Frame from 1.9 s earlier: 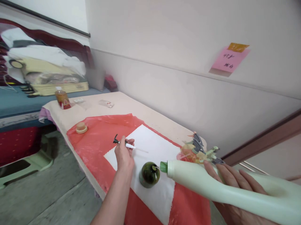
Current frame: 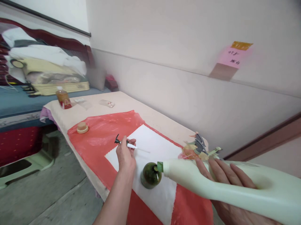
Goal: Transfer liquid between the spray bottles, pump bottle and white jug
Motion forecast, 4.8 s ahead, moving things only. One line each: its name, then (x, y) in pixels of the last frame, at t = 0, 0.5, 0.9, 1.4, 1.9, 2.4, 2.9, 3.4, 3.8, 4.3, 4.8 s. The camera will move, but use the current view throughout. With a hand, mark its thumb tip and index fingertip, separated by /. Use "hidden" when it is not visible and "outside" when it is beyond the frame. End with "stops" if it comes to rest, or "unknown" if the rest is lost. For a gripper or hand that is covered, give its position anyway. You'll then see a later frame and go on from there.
white jug with green spout: (236, 186) (234, 186) (233, 187) (226, 192) (209, 178) (159, 129) (158, 132) stops
black pump head with white tube: (122, 143) (122, 143) (123, 143) (124, 143) (123, 142) (122, 141) (136, 140) (145, 143) (144, 139) (141, 140) (157, 153)
left hand: (126, 136)/(127, 140) (126, 136)/(127, 140) (126, 136)/(127, 140) (128, 136)/(129, 140) (127, 136)/(128, 139) (126, 134)/(127, 138) (142, 135)/(141, 140) (152, 141)/(152, 147) (150, 138)/(149, 137) (148, 139)/(149, 141) (165, 155)/(164, 157)
right hand: (220, 188)/(198, 165) (220, 187)/(195, 166) (219, 190)/(196, 166) (213, 190)/(194, 168) (200, 175)/(204, 168) (155, 129)/(160, 127) (170, 169)/(169, 159) (156, 186)/(161, 164) (170, 172)/(172, 161) (154, 189)/(158, 164) (150, 189)/(157, 163)

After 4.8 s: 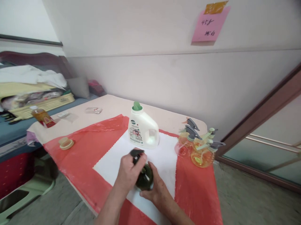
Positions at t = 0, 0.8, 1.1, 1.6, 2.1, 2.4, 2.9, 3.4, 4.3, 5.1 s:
dark green pump bottle: (145, 178) (154, 180) (150, 168) (146, 168) (148, 169) (148, 169) (149, 171) (150, 173) (152, 172) (195, 169)
black pump head with white tube: (137, 154) (137, 153) (130, 152) (126, 151) (129, 151) (130, 151) (132, 152) (135, 153) (139, 154) (200, 156)
left hand: (145, 155)/(146, 158) (142, 147)/(146, 156) (135, 145)/(138, 151) (132, 145)/(136, 150) (135, 145)/(139, 152) (135, 145)/(139, 152) (138, 146)/(141, 152) (143, 148)/(143, 154) (146, 150)/(148, 155) (174, 165)/(170, 164)
right hand: (142, 195)/(148, 162) (166, 163)/(153, 164) (163, 171)/(157, 158) (163, 167)/(149, 164) (167, 164)/(151, 164) (167, 163)/(150, 164) (166, 163)/(152, 161) (167, 164)/(145, 174) (152, 198)/(158, 159) (202, 176)/(199, 158)

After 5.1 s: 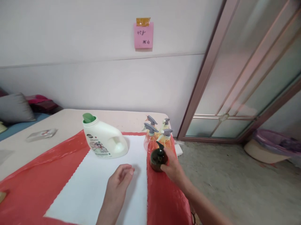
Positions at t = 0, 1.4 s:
left hand: (133, 168)/(132, 168) (142, 216)/(143, 190)
right hand: (163, 164)/(158, 150) (149, 196)/(144, 194)

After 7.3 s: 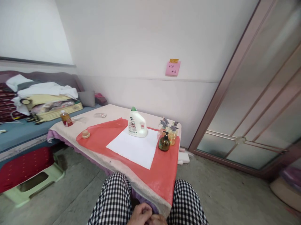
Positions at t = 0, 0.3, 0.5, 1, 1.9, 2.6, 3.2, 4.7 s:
left hand: (152, 210)/(152, 214) (152, 210)/(152, 214) (152, 211)/(152, 214) (150, 202)/(152, 213) (149, 201)/(152, 211) (152, 204)/(152, 204) (148, 182)/(133, 160) (147, 162)/(148, 165)

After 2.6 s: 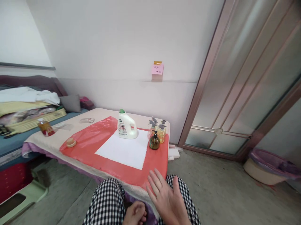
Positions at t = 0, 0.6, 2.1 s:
left hand: (144, 204)/(145, 204) (138, 182)/(123, 163) (139, 163)/(140, 166)
right hand: (175, 175)/(156, 168) (157, 186)/(166, 158) (156, 185)/(154, 188)

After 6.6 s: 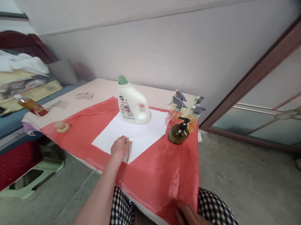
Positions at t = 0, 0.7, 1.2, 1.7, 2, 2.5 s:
white square cloth: (129, 133) (130, 134) (133, 139) stops
left hand: (130, 141)/(128, 142) (144, 155)/(143, 158) (152, 169)/(151, 168) (151, 171)/(153, 168) (149, 181)/(155, 176) (145, 206)/(150, 182)

